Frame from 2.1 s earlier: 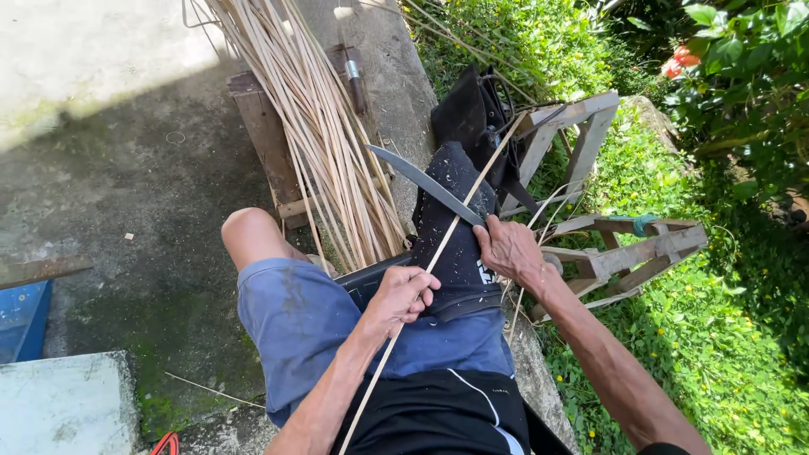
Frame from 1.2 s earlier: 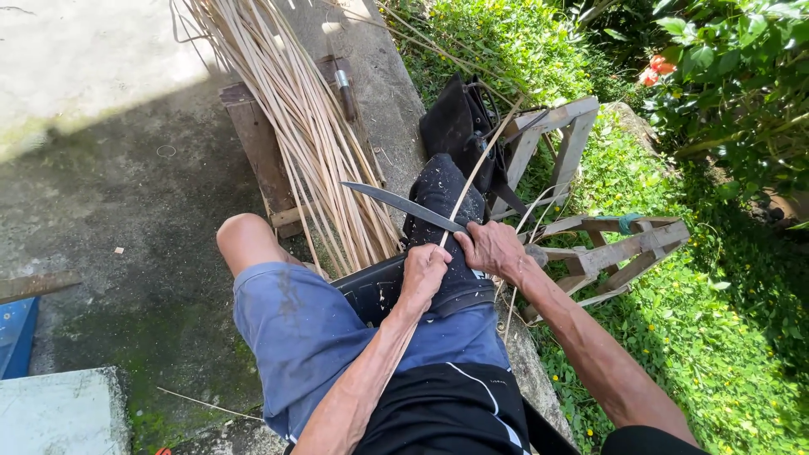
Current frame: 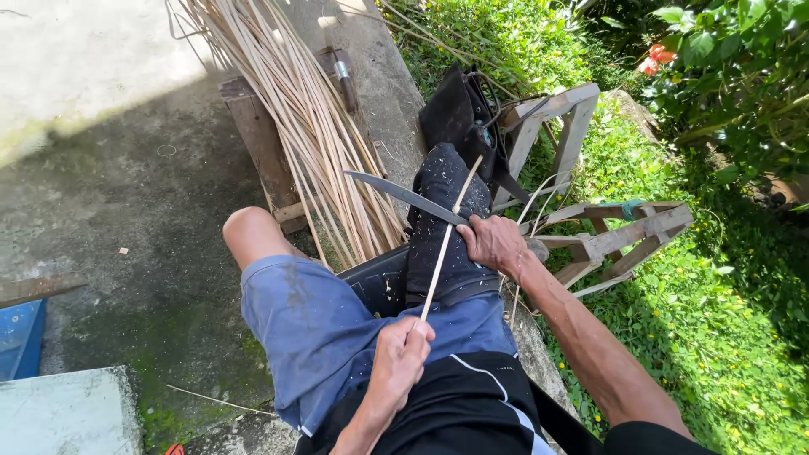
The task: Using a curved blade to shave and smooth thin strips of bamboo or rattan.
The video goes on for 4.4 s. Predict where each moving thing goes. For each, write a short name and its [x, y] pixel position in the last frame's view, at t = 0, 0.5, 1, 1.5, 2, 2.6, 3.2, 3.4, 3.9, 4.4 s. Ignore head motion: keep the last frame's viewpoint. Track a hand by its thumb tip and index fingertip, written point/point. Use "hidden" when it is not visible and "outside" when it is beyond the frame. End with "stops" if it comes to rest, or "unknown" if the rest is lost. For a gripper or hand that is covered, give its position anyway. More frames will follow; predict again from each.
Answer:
curved machete: [437, 211] [449, 191] [457, 202] [454, 209] [462, 192] [447, 218] [442, 211] [448, 201] [450, 209] [506, 142]
thin rattan strip: [430, 297] [412, 305] [418, 301] [413, 305] [423, 302] [428, 300] [426, 313] [430, 315] [428, 305] [436, 285]
left hand: [424, 327]/[432, 343] [371, 408]/[376, 427] [385, 368]/[393, 387] [411, 301]/[421, 309] [438, 264]/[443, 279] [449, 242]/[455, 256] [443, 262]/[450, 277] [438, 298]/[444, 315] [437, 284]/[439, 305] [427, 316]/[419, 324]
right hand: [459, 226]/[480, 233] [478, 213]/[492, 228] [489, 229]/[500, 229] [479, 227]/[498, 234] [485, 213]/[503, 222] [474, 231]/[496, 230] [463, 226]/[485, 231] [470, 217]/[491, 228] [464, 234]/[481, 227] [483, 214]/[476, 215]

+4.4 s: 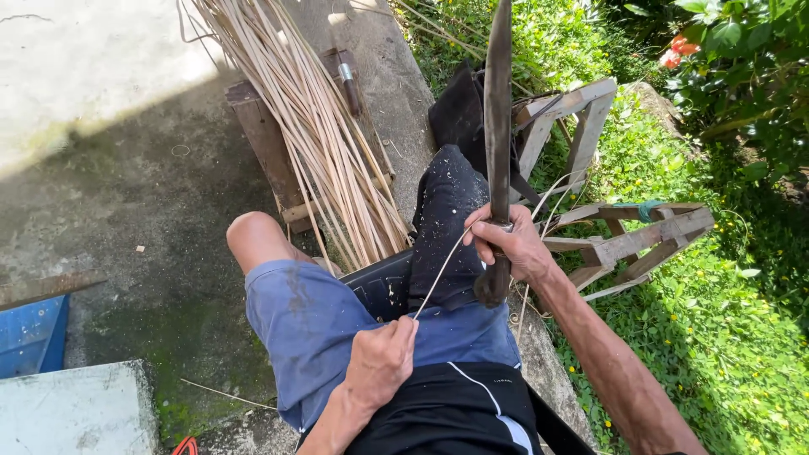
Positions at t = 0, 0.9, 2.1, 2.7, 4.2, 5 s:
curved machete: [498, 152] [595, 78] [446, 228] [441, 218] [440, 219] [446, 215]
thin rattan strip: [426, 297] [439, 268] [440, 254] [447, 237] [442, 260] [426, 276]
left hand: [417, 328]/[409, 336] [363, 389]/[368, 400] [437, 260]/[443, 270] [447, 245]/[455, 254] [422, 319]/[428, 335] [357, 416]/[364, 428]
right hand: [475, 225]/[469, 226] [550, 114]/[551, 115] [470, 244]/[490, 246] [460, 234]/[485, 239] [459, 236]/[482, 243] [466, 233]/[487, 243]

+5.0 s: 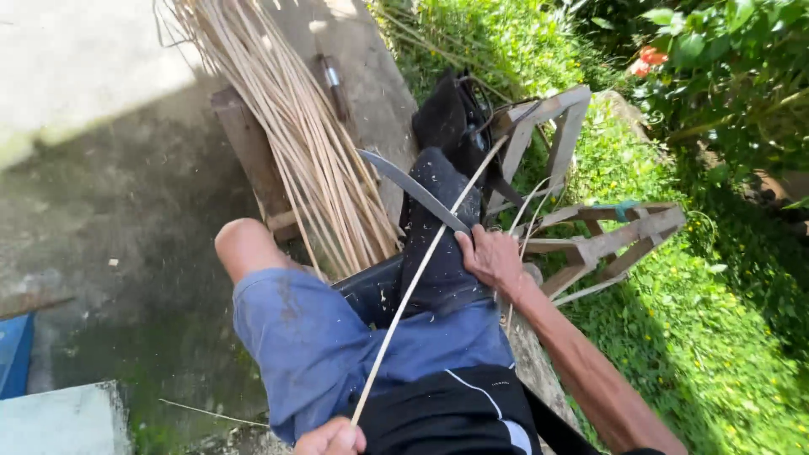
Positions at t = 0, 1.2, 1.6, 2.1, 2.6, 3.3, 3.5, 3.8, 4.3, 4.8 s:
curved machete: [439, 210] [443, 212] [437, 222] [441, 213] [438, 212] [432, 213] [431, 232] [439, 234] [442, 225] [457, 172]
thin rattan strip: [418, 272] [442, 240] [453, 227] [449, 247] [442, 257] [435, 253] [441, 241] [444, 244] [442, 254] [442, 245]
left hand: [351, 416]/[359, 428] [440, 255]/[448, 265] [451, 239]/[460, 251] [441, 268]/[449, 280] [427, 300]/[435, 315] [411, 326]/[418, 339] [417, 310]/[423, 325] [420, 317]/[426, 332] [407, 348]/[415, 365] [397, 346]/[403, 361]
right hand: [459, 228]/[479, 238] [504, 230]/[504, 222] [497, 238]/[496, 222] [494, 242]/[493, 225] [490, 240]/[492, 225] [488, 234]/[488, 223] [487, 236]/[485, 226] [491, 237]/[488, 227] [496, 234]/[495, 226] [503, 210]/[505, 198]

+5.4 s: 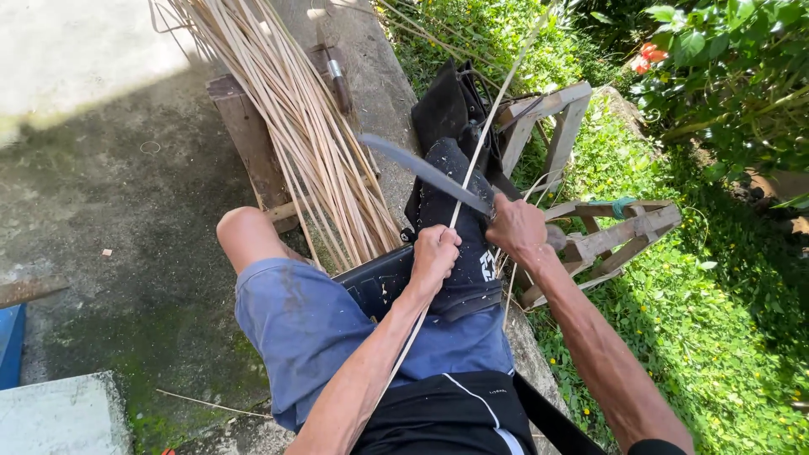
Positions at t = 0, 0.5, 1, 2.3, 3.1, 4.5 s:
curved machete: [455, 190] [452, 187] [437, 211] [434, 221] [441, 202] [439, 207]
thin rattan strip: [453, 224] [441, 237] [451, 222] [450, 227] [445, 247] [444, 224]
left hand: [451, 233]/[459, 245] [390, 349]/[399, 361] [449, 231]/[457, 244] [436, 285]/[444, 298] [408, 360]/[415, 378] [427, 275]/[436, 286]
right hand: [496, 220]/[503, 208] [495, 226]/[502, 214] [491, 233]/[490, 218] [481, 244]/[486, 225] [481, 240]/[489, 226] [493, 236]/[494, 226]

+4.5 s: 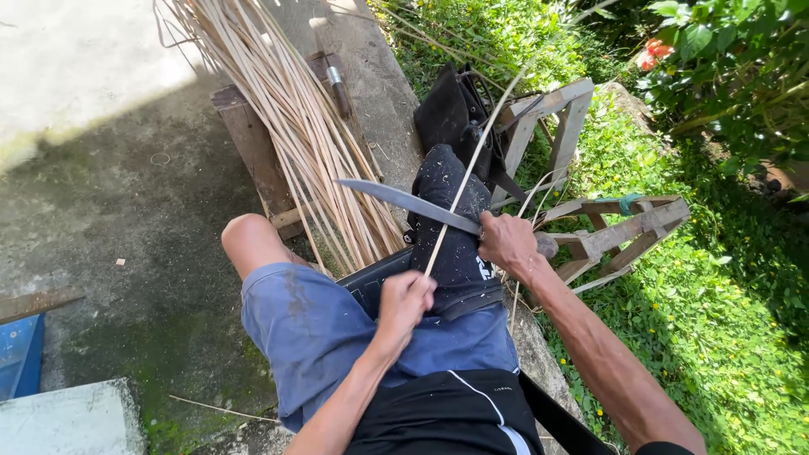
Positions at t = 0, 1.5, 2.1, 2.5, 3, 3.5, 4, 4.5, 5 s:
curved machete: [440, 214] [433, 229] [439, 215] [485, 165] [449, 215] [450, 208] [442, 219] [437, 223] [441, 218]
thin rattan strip: [444, 230] [449, 237] [450, 248] [436, 242] [456, 225] [450, 233] [456, 237] [456, 237] [456, 244]
left hand: [428, 281]/[437, 292] [441, 285]/[449, 296] [409, 383]/[416, 404] [384, 357]/[394, 368] [454, 236]/[461, 244] [424, 304]/[430, 316] [443, 263]/[451, 272] [443, 273]/[449, 283] [422, 325]/[427, 337]
right hand: [493, 241]/[494, 231] [481, 253]/[484, 234] [485, 247]/[487, 236] [494, 228]/[497, 223] [497, 240]/[503, 230] [495, 242]/[498, 231] [490, 250]/[494, 236] [484, 252]/[487, 234] [489, 246]/[491, 239]

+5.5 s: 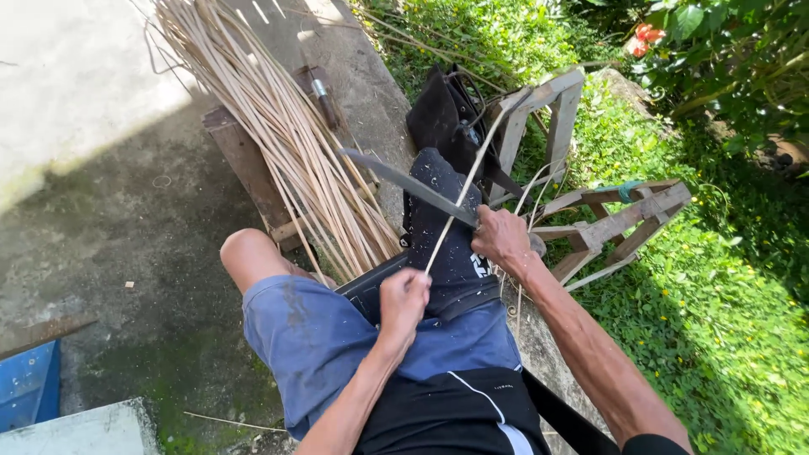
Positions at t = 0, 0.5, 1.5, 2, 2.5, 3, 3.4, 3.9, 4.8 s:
curved machete: [439, 201] [433, 215] [439, 222] [439, 227] [435, 224] [440, 215] [469, 168] [459, 180] [531, 133]
thin rattan strip: [441, 238] [448, 236] [447, 231] [449, 235] [446, 239] [441, 240] [438, 243] [425, 199] [378, 197]
left hand: [425, 278]/[432, 286] [439, 262]/[443, 269] [437, 271]/[444, 279] [440, 279]/[447, 285] [437, 296]/[444, 303] [412, 370]/[419, 379] [407, 308]/[412, 321] [424, 206]/[430, 213] [370, 259]/[379, 259]
right hand: [483, 237]/[489, 222] [485, 242]/[487, 234] [492, 244]/[496, 231] [491, 250]/[492, 233] [486, 248]/[489, 230] [486, 243]/[489, 234] [492, 227]/[497, 223] [485, 227]/[494, 225] [529, 152]/[539, 150]

